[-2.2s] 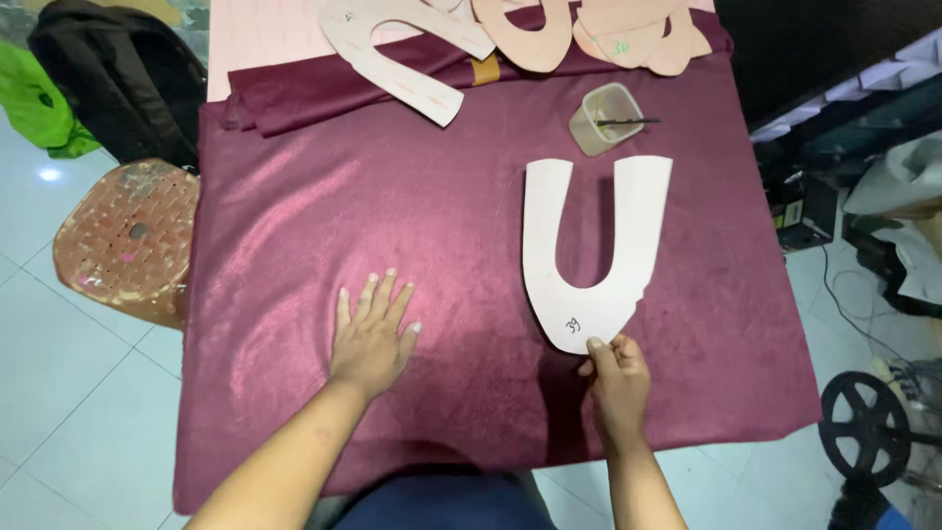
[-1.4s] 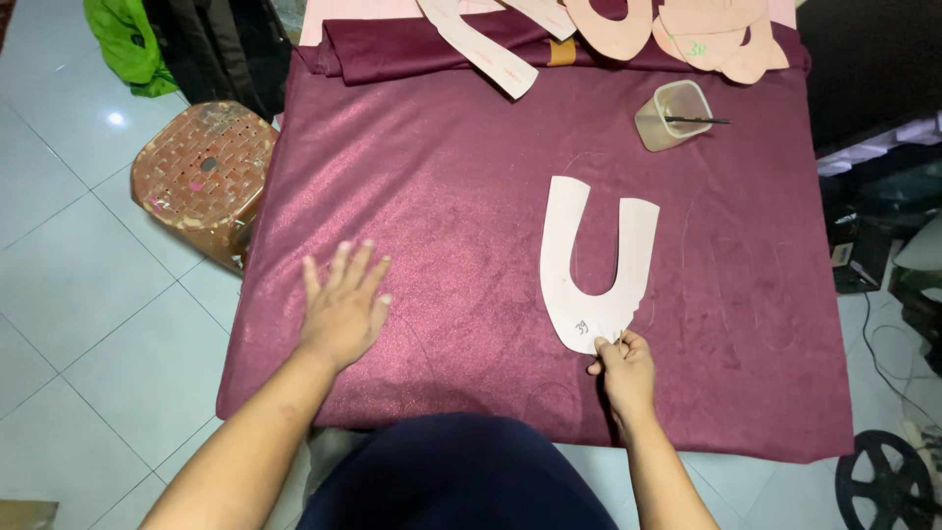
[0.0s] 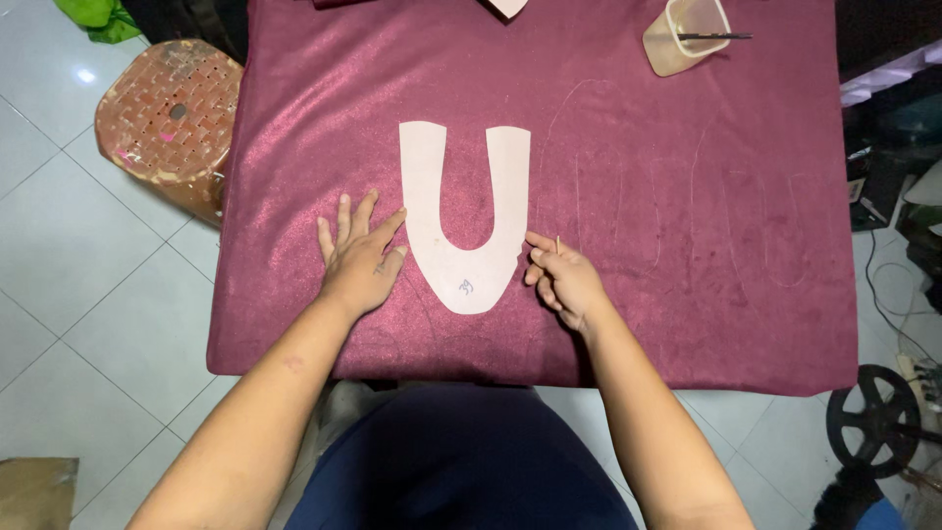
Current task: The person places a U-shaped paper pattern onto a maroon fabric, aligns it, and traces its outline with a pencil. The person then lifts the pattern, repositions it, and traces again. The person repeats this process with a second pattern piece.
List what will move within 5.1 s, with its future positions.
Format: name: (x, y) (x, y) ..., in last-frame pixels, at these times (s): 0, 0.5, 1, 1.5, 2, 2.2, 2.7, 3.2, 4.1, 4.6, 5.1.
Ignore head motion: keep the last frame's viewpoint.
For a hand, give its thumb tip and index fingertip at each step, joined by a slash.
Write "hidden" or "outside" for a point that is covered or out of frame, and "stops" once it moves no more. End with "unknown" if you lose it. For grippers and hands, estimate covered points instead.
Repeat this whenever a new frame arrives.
left hand: (403, 254)/(403, 212) (405, 248)/(406, 230) (414, 234)/(412, 224) (411, 256)/(394, 210) (408, 254)/(407, 214) stops

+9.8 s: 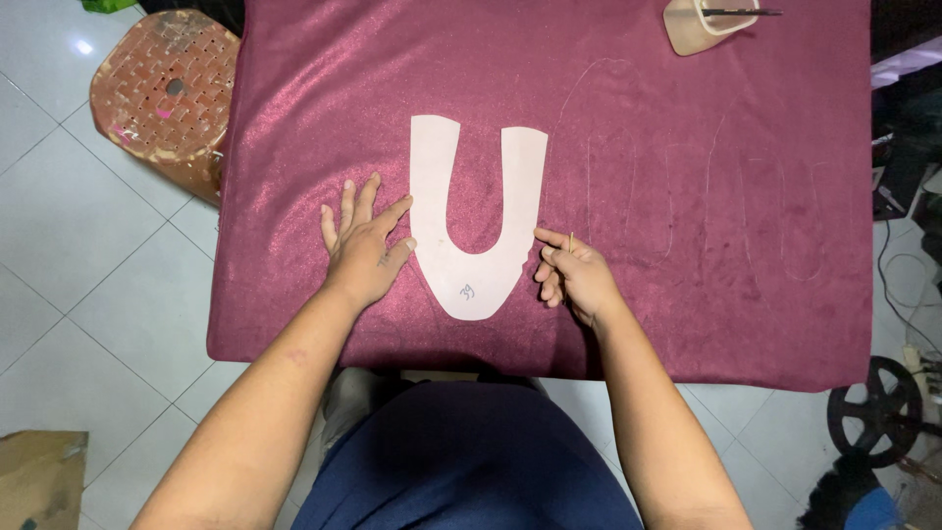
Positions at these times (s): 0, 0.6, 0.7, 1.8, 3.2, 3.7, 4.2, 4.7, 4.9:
thin yellowish tracing pencil: (571, 243) (559, 236) (555, 223) (425, 201) (423, 117) (425, 118) (434, 121) (456, 124) (471, 129)
left hand: (412, 245)/(409, 201) (421, 262)/(432, 248) (429, 281)/(430, 254) (464, 285)/(453, 270) (436, 213)/(439, 169) (430, 217)/(437, 160) (433, 214)/(433, 153) (432, 256)/(434, 171) (435, 262)/(432, 167)
right hand: (548, 249)/(536, 234) (546, 244)/(536, 233) (543, 228)/(530, 229) (426, 205)/(426, 200) (423, 109)/(431, 106) (429, 109)/(433, 104) (441, 117)/(441, 113) (465, 122)/(467, 118) (477, 119)/(482, 118)

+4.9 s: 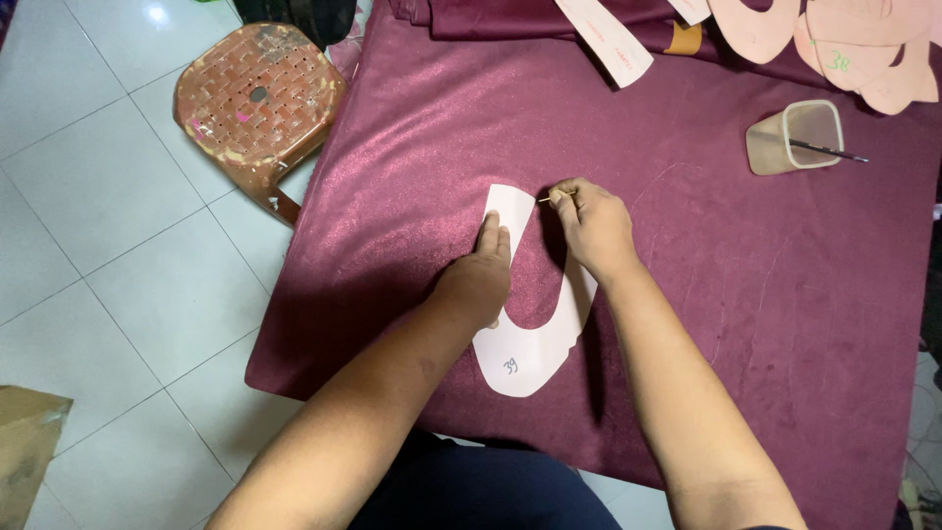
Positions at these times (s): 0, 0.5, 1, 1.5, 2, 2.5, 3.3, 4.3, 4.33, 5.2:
thin yellowish tracing pencil: (546, 199) (530, 229) (510, 294) (512, 306) (530, 327) (569, 283) (505, 299) (576, 248) (577, 241) (582, 210)
left hand: (484, 321)/(500, 226) (481, 330)/(500, 224) (481, 329)/(498, 223) (481, 329)/(497, 224) (481, 330)/(497, 226) (481, 330)/(496, 227) (480, 331)/(495, 228) (489, 292)/(489, 247) (491, 292)/(497, 240) (482, 315)/(558, 264)
right hand: (557, 192)/(559, 191) (536, 220)/(536, 220) (519, 295)/(519, 289) (521, 316)/(517, 307) (541, 325)/(541, 321) (582, 281)/(578, 280) (511, 296)/(510, 291) (585, 248)/(582, 247) (587, 241)/(583, 240) (594, 205)/(590, 205)

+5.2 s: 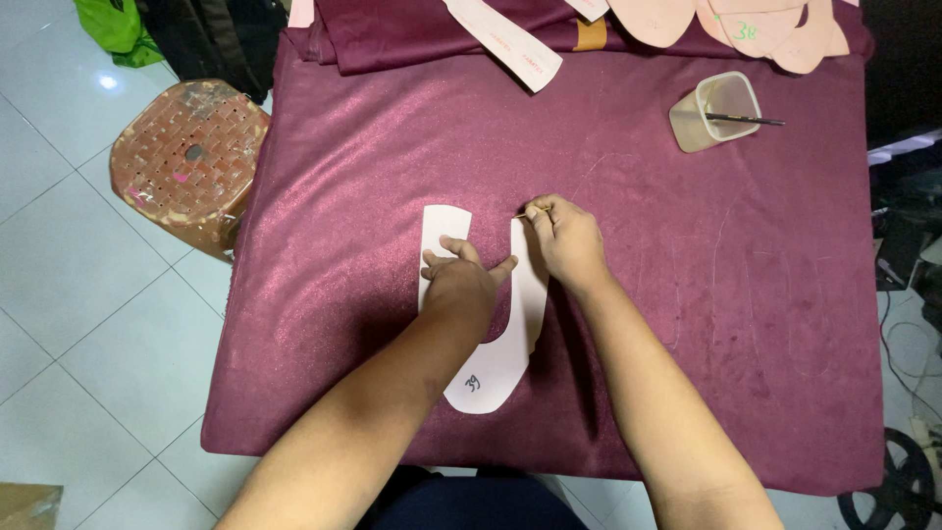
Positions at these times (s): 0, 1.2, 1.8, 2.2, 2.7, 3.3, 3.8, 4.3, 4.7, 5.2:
thin yellowish tracing pencil: (524, 215) (561, 221) (561, 262) (562, 249) (554, 307) (553, 334) (546, 341) (556, 322) (542, 352) (543, 357)
left hand: (441, 335)/(511, 271) (435, 318)/(506, 269) (439, 317)/(485, 292) (434, 317)/(478, 298) (443, 297)/(495, 244) (448, 331)/(458, 273) (466, 350)/(460, 276) (466, 348)/(460, 281) (467, 346)/(460, 274) (470, 354)/(459, 275)
right hand: (533, 209)/(532, 208) (575, 217)/(575, 215) (564, 251)/(566, 251) (567, 252)/(567, 250) (560, 310)/(559, 305) (561, 335)/(558, 327) (549, 343)/(548, 337) (560, 319)/(559, 316) (546, 350)/(546, 345) (543, 363)/(542, 358)

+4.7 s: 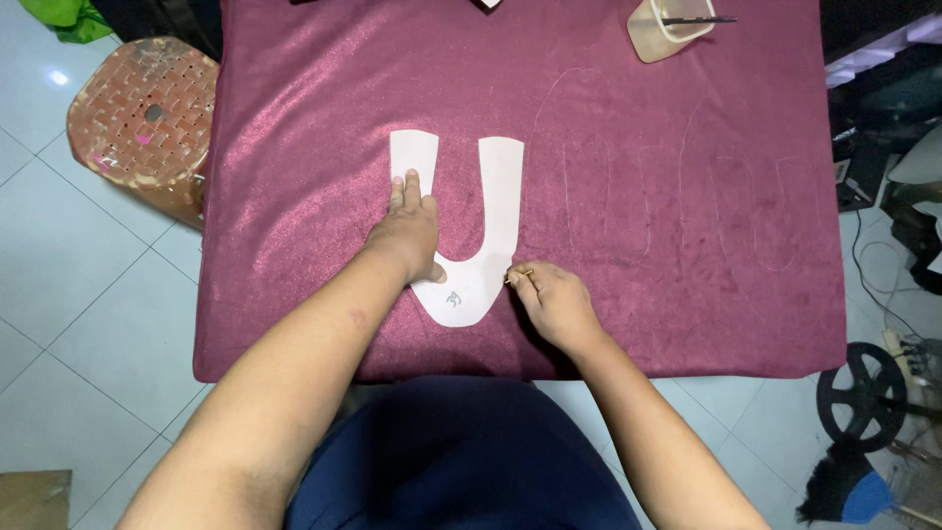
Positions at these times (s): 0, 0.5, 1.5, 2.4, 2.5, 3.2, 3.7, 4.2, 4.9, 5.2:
thin yellowish tracing pencil: (511, 278) (512, 282) (473, 324) (439, 312) (433, 305) (451, 326) (411, 267) (463, 241) (404, 221) (404, 237)
left hand: (438, 280)/(425, 212) (442, 287)/(424, 213) (443, 285)/(424, 210) (445, 284)/(424, 208) (442, 282)/(423, 208) (424, 259)/(422, 216) (404, 236)/(423, 212) (430, 262)/(417, 251) (458, 303)/(436, 276) (459, 303)/(433, 286)
right hand: (514, 275)/(515, 272) (512, 287)/(512, 284) (478, 329)/(475, 323) (443, 314)/(437, 310) (442, 311)/(434, 306) (455, 327)/(449, 322) (413, 271)/(415, 269) (477, 248)/(473, 241) (415, 223)/(409, 221) (407, 236)/(409, 237)

